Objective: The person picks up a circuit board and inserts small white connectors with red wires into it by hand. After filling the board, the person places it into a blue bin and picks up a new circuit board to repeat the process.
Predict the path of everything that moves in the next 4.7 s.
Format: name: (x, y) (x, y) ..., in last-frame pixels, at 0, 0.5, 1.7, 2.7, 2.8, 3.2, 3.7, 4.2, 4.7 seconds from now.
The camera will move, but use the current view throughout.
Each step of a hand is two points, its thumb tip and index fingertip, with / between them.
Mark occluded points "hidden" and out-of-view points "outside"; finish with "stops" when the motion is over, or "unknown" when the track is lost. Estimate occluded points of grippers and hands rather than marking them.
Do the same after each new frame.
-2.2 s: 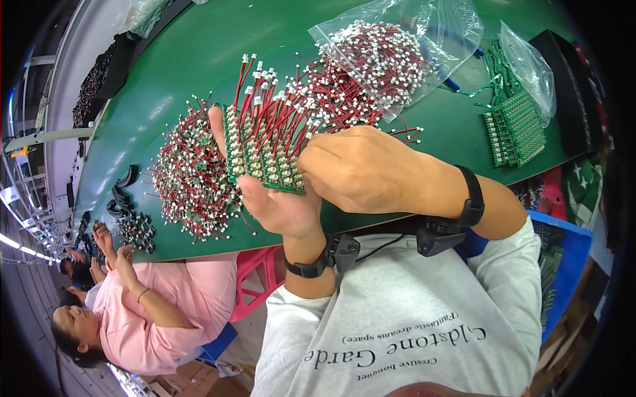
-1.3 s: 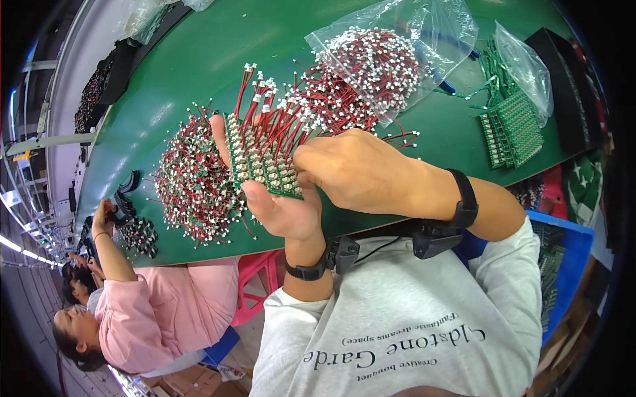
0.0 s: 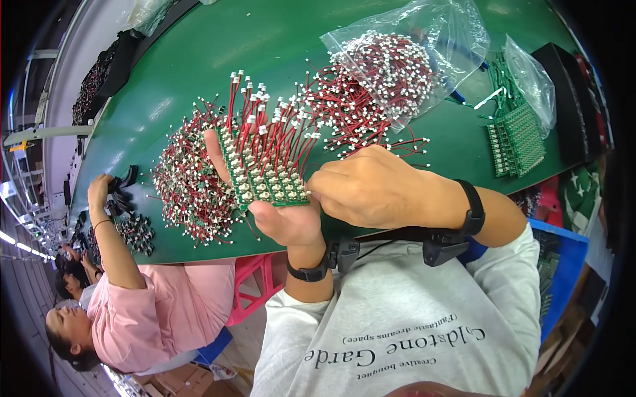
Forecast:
green circuit board with white sockets: (260, 176) (281, 165) (271, 161) (229, 187) (226, 191) (243, 196) (258, 210) (265, 215) (280, 206)
red wire with white connectors: (304, 171) (315, 165) (312, 164) (273, 181) (273, 185) (291, 199) hidden hidden hidden
red wire with white connectors: hidden hidden hidden hidden (405, 141) (396, 148) (301, 206) (306, 192) (321, 187)
left hand: (242, 204)/(208, 136) (278, 184)/(233, 115) (256, 180)/(229, 115) (190, 214)/(186, 158) (190, 218)/(185, 161) (206, 227)/(205, 162) (230, 254)/(218, 171) (246, 264)/(221, 175) (263, 251)/(239, 162)
right hand: (327, 196)/(329, 191) (335, 196)/(341, 191) (322, 186)/(322, 180) (395, 183)/(395, 170) (401, 192)/(403, 179) (391, 180)/(390, 178) (308, 239)/(298, 234) (309, 222)/(306, 217) (329, 229)/(318, 209)

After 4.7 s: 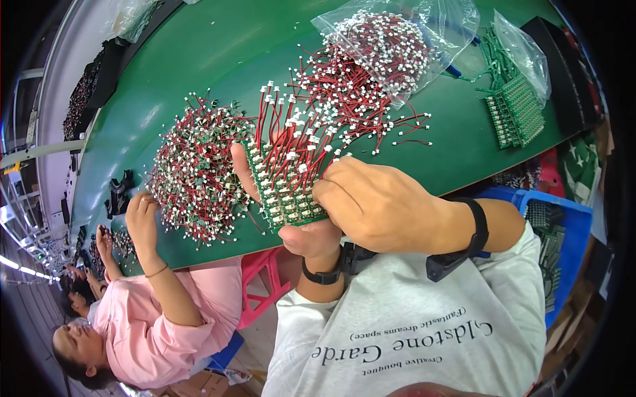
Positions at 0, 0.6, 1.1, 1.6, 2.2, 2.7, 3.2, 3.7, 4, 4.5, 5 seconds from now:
green circuit board with white sockets: (285, 191) (286, 191) (289, 190) (298, 185) (255, 193) (271, 183) (273, 184) (284, 184) (283, 184) (293, 181) (299, 183)
red wire with white connectors: (326, 169) (330, 168) (331, 169) (330, 168) (311, 184) (329, 179) hidden hidden hidden hidden hidden
red wire with white connectors: hidden hidden hidden hidden (394, 122) (356, 165) (326, 181) (325, 174) (327, 174) (334, 173) (338, 172)
left hand: (272, 239)/(237, 151) (280, 239)/(235, 150) (281, 239)/(236, 146) (291, 239)/(246, 143) (224, 230)/(203, 167) (238, 224)/(223, 147) (239, 219)/(225, 147) (266, 222)/(234, 145) (266, 220)/(236, 142) (279, 217)/(245, 137) (285, 222)/(247, 136)
right hand: (338, 212)/(326, 192) (344, 211)/(333, 193) (339, 206)/(332, 194) (341, 208)/(336, 194) (407, 153)/(402, 140) (372, 172)/(368, 160) (340, 207)/(333, 200) (335, 212)/(341, 206) (336, 216)/(338, 206) (341, 216)/(351, 211) (345, 207)/(340, 199)

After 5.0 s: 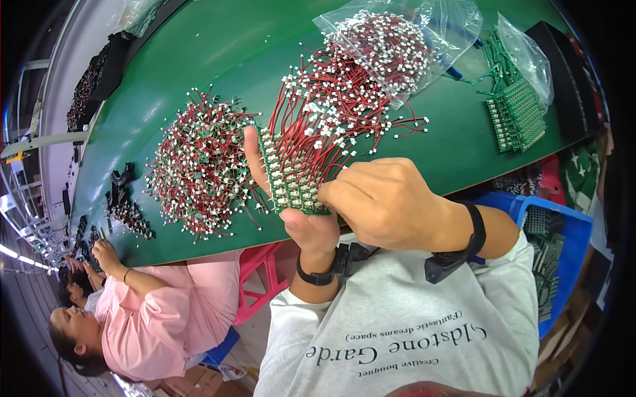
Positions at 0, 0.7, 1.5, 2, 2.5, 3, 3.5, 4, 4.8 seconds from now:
green circuit board with white sockets: (292, 180) (309, 176) (263, 179) (275, 174) (276, 179) (280, 181) (285, 180) (292, 181) (255, 183)
red wire with white connectors: (333, 170) (343, 163) (324, 188) (337, 181) hidden hidden hidden hidden hidden
red wire with white connectors: hidden hidden hidden (340, 98) (306, 162) (304, 163) (304, 168) (316, 171) hidden
left hand: (275, 217)/(244, 132) (289, 215)/(266, 125) (222, 212)/(223, 141) (233, 203)/(235, 136) (264, 229)/(230, 143) (268, 235)/(234, 142) (270, 233)/(241, 138) (279, 239)/(250, 136) (217, 232)/(212, 150)
right hand: (339, 205)/(333, 197) (346, 192)/(352, 191) (401, 139)/(402, 135) (357, 112)/(347, 97) (314, 196)/(317, 187) (320, 196)/(315, 189) (322, 197)/(319, 189) (330, 208)/(328, 190) (419, 116)/(417, 105)

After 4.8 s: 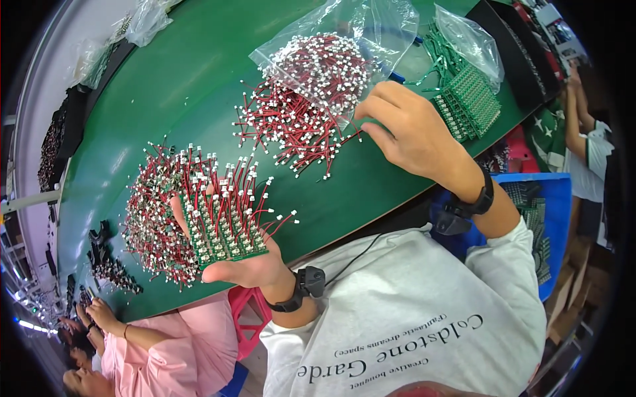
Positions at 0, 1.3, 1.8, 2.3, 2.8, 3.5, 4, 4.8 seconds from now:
green circuit board with white sockets: (221, 230) (242, 220) (249, 219) (252, 211) (260, 213) (220, 223) (230, 221) (237, 216)
red wire with white connectors: (353, 136) (284, 204) (282, 207) (286, 202) (291, 197) hidden hidden hidden
left hand: (195, 284)/(177, 204) (216, 272)/(199, 183) (216, 290)/(204, 181) (225, 270)/(222, 181) (220, 255)/(219, 170) (184, 253)/(185, 192) (208, 225)/(186, 202) (203, 231)/(189, 193)
right hand: (367, 131)/(363, 120) (303, 234)/(300, 232) (300, 242)/(303, 238) (300, 241)/(305, 234) (310, 228)/(308, 221) (356, 145)/(351, 137) (354, 141)/(355, 136) (352, 152)/(352, 147)

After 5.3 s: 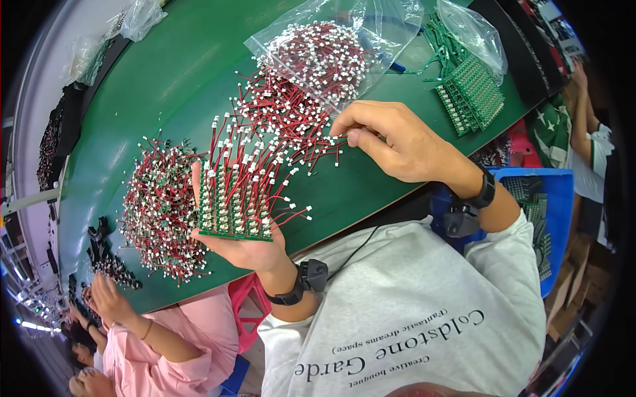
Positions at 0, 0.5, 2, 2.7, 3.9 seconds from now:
green circuit board with white sockets: (234, 206) (249, 199) (265, 207) (224, 222) (248, 213)
red wire with white connectors: (339, 136) (279, 236) (275, 181) hidden hidden
red wire with white connectors: hidden hidden hidden (339, 144) (266, 215)
left hand: (190, 232)/(193, 176) (197, 236)/(209, 160) (230, 257)/(227, 166) (185, 258)/(177, 195) (210, 256)/(208, 175)
right hand: (354, 135)/(342, 130) (299, 255)/(289, 251) (285, 216)/(292, 210) (352, 134)/(346, 130) (287, 243)/(279, 233)

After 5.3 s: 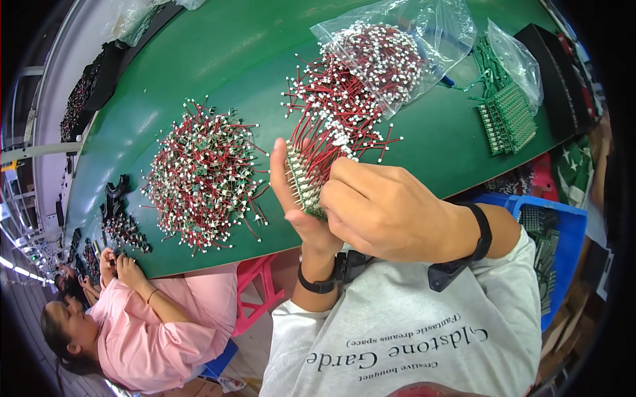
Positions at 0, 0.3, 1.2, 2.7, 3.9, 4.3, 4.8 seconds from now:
green circuit board with white sockets: (307, 183) (311, 188) (260, 190) (307, 185) (310, 185) (317, 187) (328, 190)
red wire with white connectors: hidden hidden (367, 146) (316, 171) (324, 171) (329, 169) (344, 156)
left hand: (276, 219)/(281, 146) (282, 228)/(279, 145) (215, 218)/(218, 155) (269, 228)/(276, 141) (282, 224)/(294, 158) (277, 231)/(286, 141) (305, 231)/(299, 141)
right hand: (336, 211)/(339, 206) (339, 209)/(339, 200) (380, 149)/(377, 139) (334, 189)/(332, 188) (331, 197)/(336, 195) (334, 199)/(333, 197) (345, 192)/(352, 186)

